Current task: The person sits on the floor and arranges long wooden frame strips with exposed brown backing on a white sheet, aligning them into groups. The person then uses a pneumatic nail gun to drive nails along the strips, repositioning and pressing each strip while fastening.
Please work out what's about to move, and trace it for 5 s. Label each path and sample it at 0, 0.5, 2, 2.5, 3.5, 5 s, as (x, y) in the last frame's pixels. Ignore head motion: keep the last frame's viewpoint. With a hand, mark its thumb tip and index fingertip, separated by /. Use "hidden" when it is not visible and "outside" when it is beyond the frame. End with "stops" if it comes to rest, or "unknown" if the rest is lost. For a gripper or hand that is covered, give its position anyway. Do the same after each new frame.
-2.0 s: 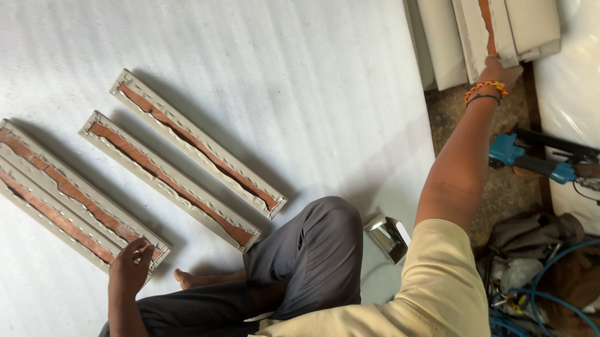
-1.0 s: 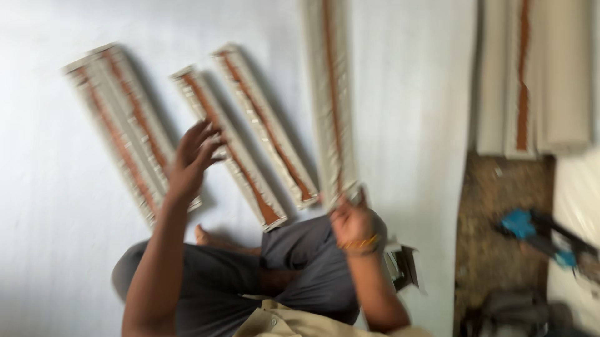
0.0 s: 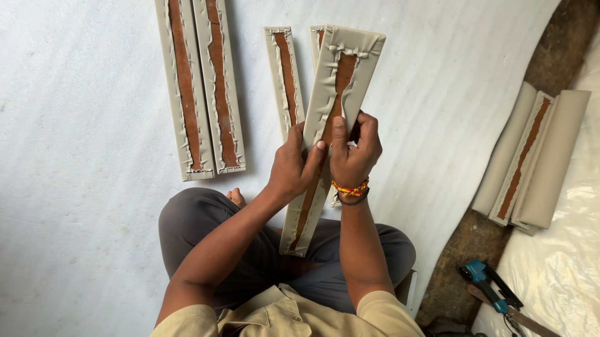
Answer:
short beige upholstered wooden strip: (289, 94) (289, 94) (289, 94) (289, 94) (323, 92) (299, 108)
beige upholstered strip with dark knot: (318, 39) (318, 39) (334, 102) (333, 107) (334, 114) (334, 114)
beige upholstered strip with narrow brown backing: (327, 140) (321, 144) (231, 111) (232, 102) (243, 103) (271, 117)
left hand: (320, 144)/(310, 123) (320, 123)/(303, 102) (199, 73)/(198, 79) (212, 73)/(209, 79) (234, 76)/(230, 82) (269, 58)/(241, 43)
right hand: (338, 116)/(349, 118) (338, 128)/(344, 132) (332, 150)/(343, 142) (317, 94)/(338, 75) (275, 77)/(278, 58) (305, 147)/(316, 140)

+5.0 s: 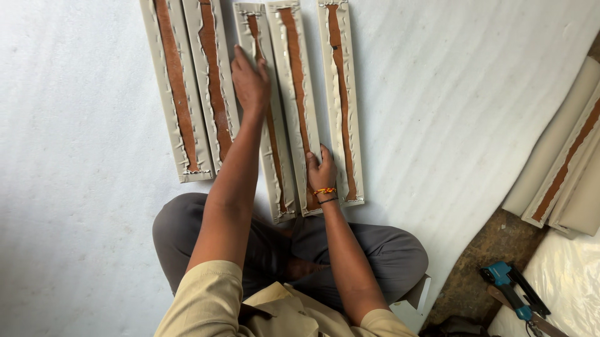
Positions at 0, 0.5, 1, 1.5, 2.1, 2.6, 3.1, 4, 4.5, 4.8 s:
short beige upholstered wooden strip: (297, 108) (303, 114) (309, 110) (308, 109) (309, 119) stops
beige upholstered strip with dark knot: (341, 103) (341, 103) (341, 103) (341, 103) (341, 103) (341, 103) (341, 103) (341, 103) (352, 114) (381, 111)
beige upholstered strip with narrow brown backing: (266, 114) (273, 117) (281, 113) (279, 114) (283, 122) stops
beige upholstered strip with wide brown backing: (567, 157) (567, 157) (567, 157) (567, 157) (567, 157) (567, 157) (596, 177) outside outside outside
left hand: (262, 45)/(228, 26) (295, 87)/(251, 65) (302, 83)/(262, 58) (307, 92)/(270, 59) (392, 244)/(395, 229) (408, 310)/(393, 303) (406, 296)/(391, 295) (397, 219)/(396, 217) (367, 165)/(361, 130) (377, 166)/(383, 133)
right hand: (306, 147)/(320, 138) (312, 153)/(323, 142) (314, 148)/(327, 139) (313, 155)/(329, 141) (512, 217)/(515, 216) (538, 229)/(533, 231) (559, 227)/(546, 220) (559, 213)/(548, 207) (569, 227)/(570, 218) (489, 222)/(498, 202)

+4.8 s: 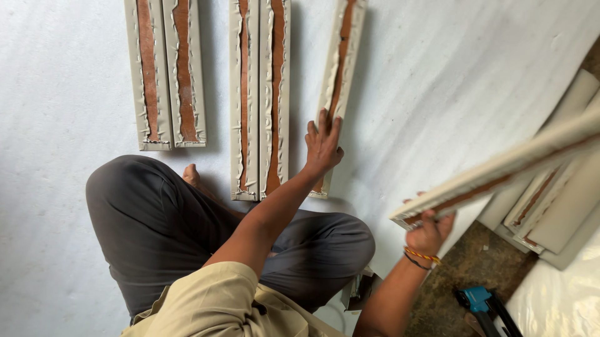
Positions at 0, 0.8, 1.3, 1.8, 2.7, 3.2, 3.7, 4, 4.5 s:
beige upholstered strip with dark knot: (336, 92) (290, 100) stops
beige upholstered strip with narrow brown backing: (245, 94) (245, 94) (245, 94) (245, 94) (231, 97) (230, 97) (224, 95) (224, 94) (230, 98)
beige upholstered strip with wide brown backing: (502, 176) (342, 122) (359, 107) (354, 69) (285, 90) (290, 100) (288, 97) (289, 100) (293, 98)
left hand: (335, 151)/(339, 116) (289, 109)/(322, 87) (290, 166)/(275, 111) (300, 174)/(277, 139) (251, 145)/(232, 111) (249, 145)/(233, 112) (248, 147)/(233, 111) (249, 147)/(230, 108) (252, 183)/(253, 161)
right hand: (429, 209)/(446, 192) (372, 228)/(388, 199) (512, 199)/(581, 208) (306, 162)/(306, 153) (279, 110)/(300, 109) (289, 122)/(303, 117) (291, 123)/(299, 113) (280, 126)/(295, 124) (480, 213)/(478, 212)

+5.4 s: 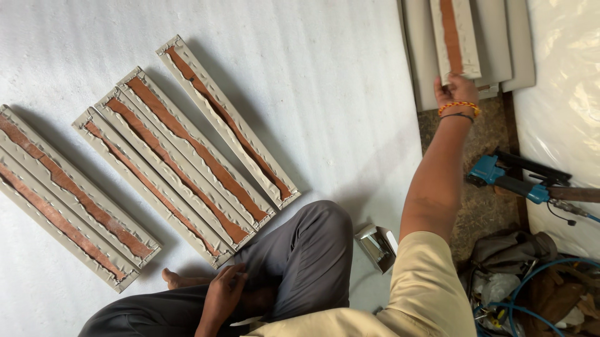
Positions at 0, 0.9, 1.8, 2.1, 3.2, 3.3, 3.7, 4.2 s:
long beige upholstered wooden strip: (454, 36) (435, 102) (161, 303) outside outside outside (182, 281) outside
left hand: (245, 276)/(243, 264) (251, 281)/(251, 269) (258, 239)/(247, 212) (258, 271)/(243, 234) (242, 254)/(235, 236) (250, 262)/(230, 230) (220, 254)/(188, 215) (130, 223)/(66, 210)
right hand: (450, 65)/(452, 66) (413, 145)/(430, 125) (400, 204)/(404, 176) (392, 212)/(388, 191) (373, 194)/(363, 177) (375, 186)/(366, 170) (383, 120)/(372, 104) (183, 242)/(175, 217)

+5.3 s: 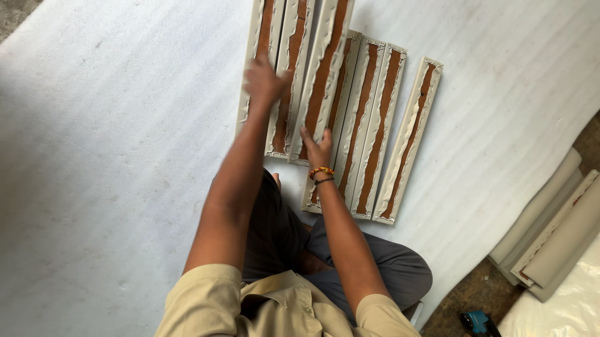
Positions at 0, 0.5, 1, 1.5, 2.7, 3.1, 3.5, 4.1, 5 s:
long beige upholstered wooden strip: (260, 61) (259, 69) (248, 66) (187, 53) (225, 87) stops
long beige upholstered wooden strip: (323, 66) (303, 65) (289, 58) (242, 55) (299, 86) stops
beige upholstered strip with wavy brown backing: (536, 206) (536, 206) (536, 206) (536, 206) (536, 206) (562, 259) outside (506, 216) (500, 202)
left hand: (292, 72)/(263, 50) (271, 86)/(241, 72) (266, 88)/(232, 79) (209, 85)/(170, 69) (273, 144)/(270, 139) (262, 137)/(258, 133) (257, 135)/(253, 130) (273, 144)/(270, 137) (290, 150)/(288, 143)
right hand: (301, 124)/(311, 126) (281, 105)/(301, 106) (269, 96)/(287, 88) (237, 96)/(255, 93) (497, 263)/(498, 265) (498, 244)/(484, 254) (540, 266)/(535, 264) (421, 241)/(420, 239) (422, 213)/(427, 216)

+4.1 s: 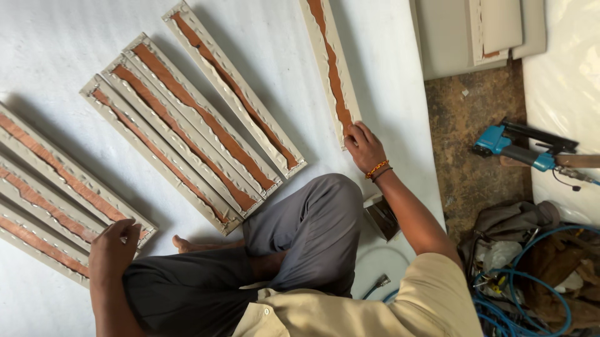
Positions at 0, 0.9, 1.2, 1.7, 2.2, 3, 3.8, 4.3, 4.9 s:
beige upholstered strip with wavy brown backing: (331, 64) (310, 59) (229, 56) (117, 163) (121, 168) (133, 163) (134, 160) (130, 162) (137, 165)
left hand: (136, 225)/(132, 221) (142, 220)/(139, 214) (154, 171)/(144, 153) (71, 150)/(78, 149) (102, 152)/(95, 136) (126, 148)/(99, 131) (152, 162)/(113, 132) (151, 167)/(111, 135) (148, 157)/(103, 128)
right hand: (353, 140)/(350, 140) (331, 116)/(343, 110) (298, 134)/(308, 119) (255, 214)/(257, 195) (260, 223)/(258, 204) (263, 223)/(261, 202) (258, 229)/(258, 209) (259, 229)/(259, 212) (260, 225)/(260, 204)

